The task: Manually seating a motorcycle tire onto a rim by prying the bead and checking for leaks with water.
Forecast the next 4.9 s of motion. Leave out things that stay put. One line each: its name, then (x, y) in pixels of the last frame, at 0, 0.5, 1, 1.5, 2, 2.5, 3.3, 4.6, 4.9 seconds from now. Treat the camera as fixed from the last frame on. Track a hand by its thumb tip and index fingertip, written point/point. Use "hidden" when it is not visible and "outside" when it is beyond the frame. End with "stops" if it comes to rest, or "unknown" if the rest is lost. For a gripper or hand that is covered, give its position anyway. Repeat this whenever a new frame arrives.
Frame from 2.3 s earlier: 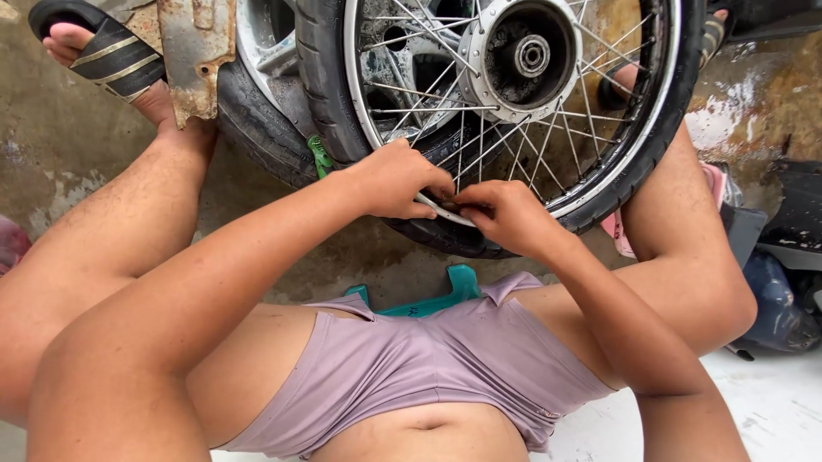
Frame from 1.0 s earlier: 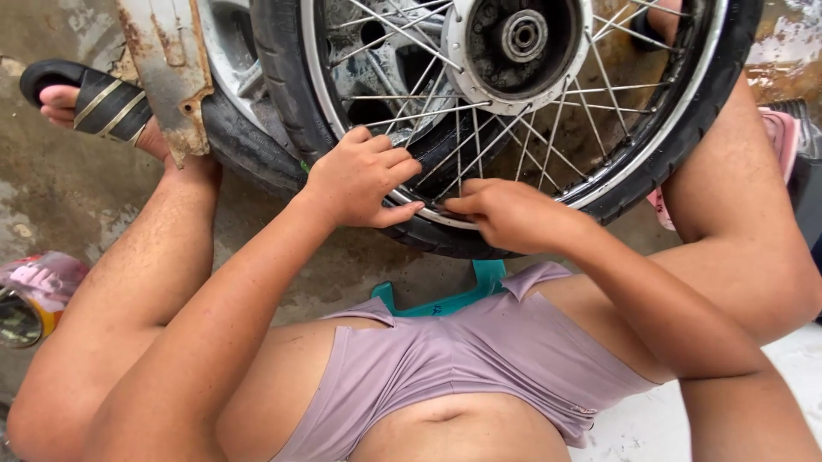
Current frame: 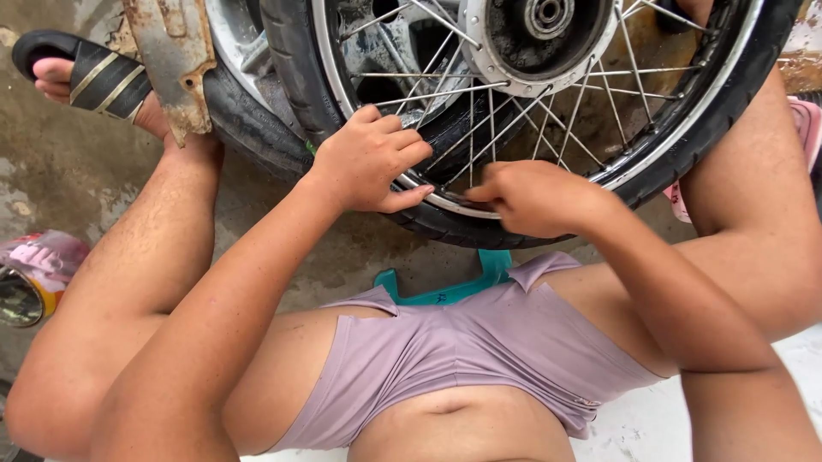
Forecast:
left hand: (429, 188)/(414, 158) (428, 186)/(413, 155) (429, 187)/(417, 156) (431, 184)/(417, 151) (426, 160)/(420, 152) (415, 150)/(428, 129) (357, 78)/(353, 47) (342, 72)/(336, 28) (347, 70)/(337, 27)
right hand: (496, 207)/(469, 209) (495, 203)/(479, 206) (494, 212)/(475, 207) (473, 211)/(462, 205) (453, 202)/(444, 196) (440, 190)/(439, 188) (459, 222)/(438, 182) (429, 209)/(424, 155) (429, 206)/(403, 182)

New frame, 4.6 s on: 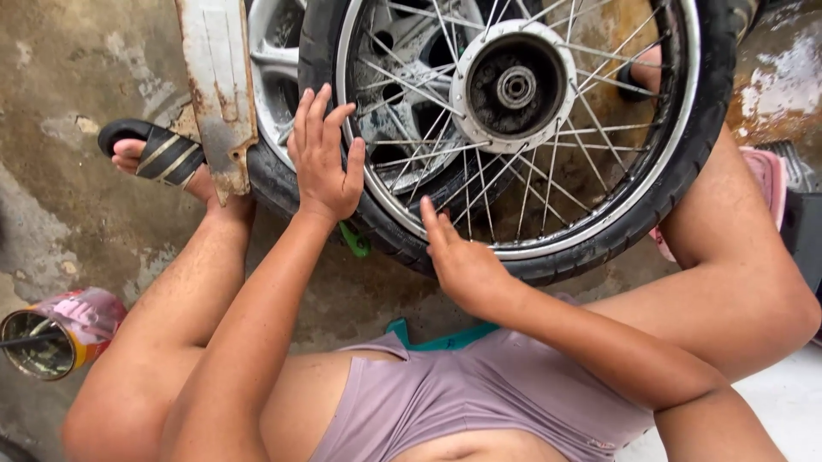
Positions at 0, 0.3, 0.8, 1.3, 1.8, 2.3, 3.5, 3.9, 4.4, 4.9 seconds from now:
left hand: (359, 140)/(354, 108) (362, 138)/(355, 108) (377, 165)/(362, 160) (394, 203)/(376, 188) (415, 206)/(403, 181) (412, 204)/(402, 177) (417, 203)/(406, 177) (418, 208)/(405, 176) (412, 201)/(402, 176) (471, 269)/(490, 224)
right hand: (433, 250)/(426, 204) (432, 245)/(409, 227) (443, 237)/(428, 228) (458, 268)/(451, 238) (455, 285)/(445, 203) (454, 245)/(461, 187) (451, 247)/(459, 226) (455, 249)/(464, 245) (455, 262)/(458, 246) (481, 268)/(486, 249)

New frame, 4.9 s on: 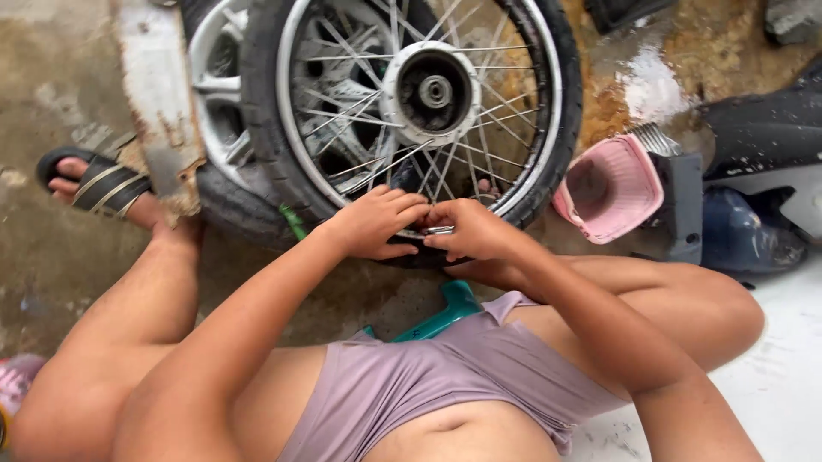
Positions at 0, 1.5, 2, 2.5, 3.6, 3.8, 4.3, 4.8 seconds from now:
pink plastic bucket: (608, 189) (563, 62) (440, 62) (431, 92) stops
left hand: (418, 252)/(427, 209) (425, 242)/(426, 231) (422, 241)/(423, 229) (413, 235)/(416, 221) (336, 263)/(358, 195) (342, 264)/(342, 185) (383, 200)/(353, 190) (383, 199)/(352, 191)
right hand: (424, 243)/(427, 229) (603, 105)/(601, 95) (502, 66)/(501, 53) (437, 72)/(440, 102) (412, 238)/(408, 227) (411, 240)/(404, 224) (410, 245)/(404, 228) (398, 234)/(405, 224)

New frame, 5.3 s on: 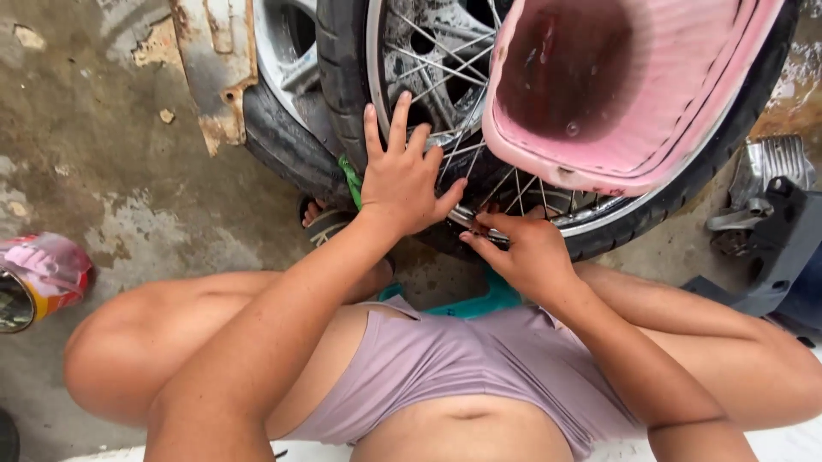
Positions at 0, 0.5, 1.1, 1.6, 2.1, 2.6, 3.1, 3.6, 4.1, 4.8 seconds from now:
small reddish-brown sandpaper piece: (483, 221) (495, 212) (488, 215) (472, 211) (489, 219) (495, 221) (485, 213) hidden hidden (531, 215)
right hand: (467, 240)/(477, 223) (510, 231)/(497, 221) (498, 227)/(486, 221) (487, 225)/(468, 215) (498, 227)/(487, 222) (502, 230)/(489, 223) (489, 220)/(492, 228) (492, 229)/(482, 227) (497, 225)/(480, 224) (559, 220)/(557, 200)

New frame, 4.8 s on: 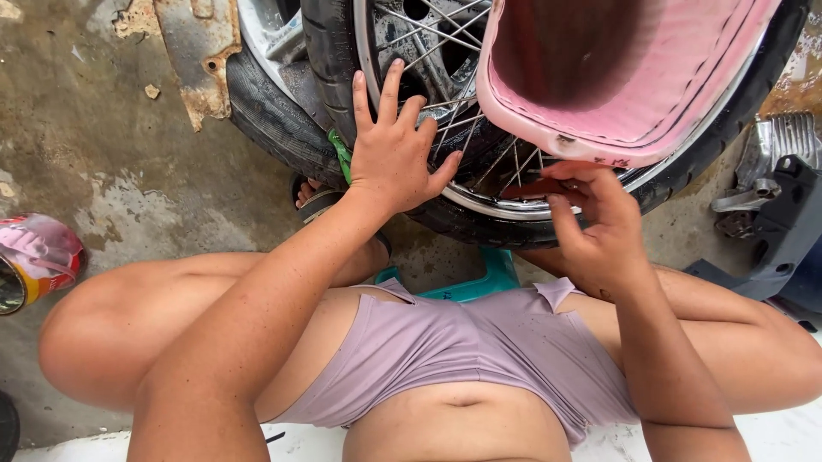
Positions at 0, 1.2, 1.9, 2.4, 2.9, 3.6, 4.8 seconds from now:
small reddish-brown sandpaper piece: (529, 190) (489, 201) (490, 197) (493, 194) stops
right hand: (559, 195)/(556, 174) (493, 212)/(481, 200) (500, 213)/(492, 206) (520, 222)/(505, 207) (517, 215)/(506, 205) (496, 186)/(487, 176) (504, 211)/(500, 198)

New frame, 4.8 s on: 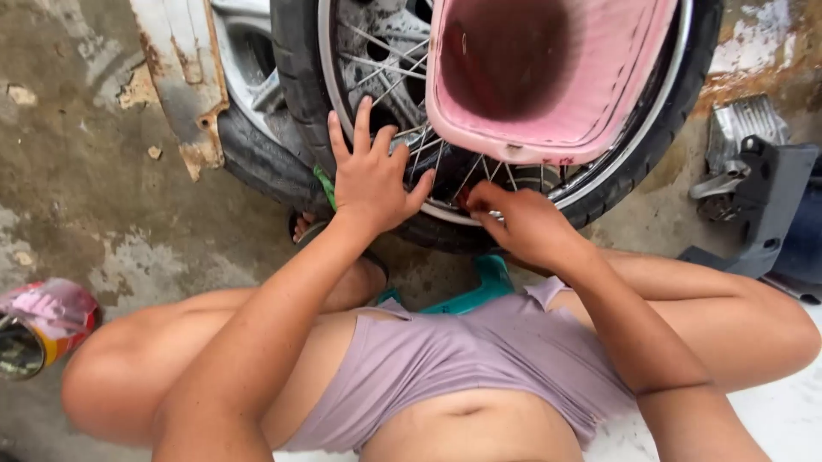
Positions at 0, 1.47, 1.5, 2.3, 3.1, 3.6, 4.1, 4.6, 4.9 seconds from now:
small reddish-brown sandpaper piece: (467, 199) (649, 226) (640, 228) (551, 204) (506, 215) (535, 209) (496, 215) (492, 220) (482, 220)
left hand: (433, 170)/(403, 162) (482, 249)/(446, 174) (483, 250)/(448, 175) (498, 256)/(462, 179) (493, 264)/(466, 178) stops
right hand: (479, 219)/(473, 207) (658, 246)/(656, 210) (653, 252)/(645, 221) (555, 208)/(552, 200) (512, 220)/(508, 215) (552, 216)/(554, 218) (506, 247)/(498, 219) (505, 247)/(490, 219) (495, 246)/(481, 219)

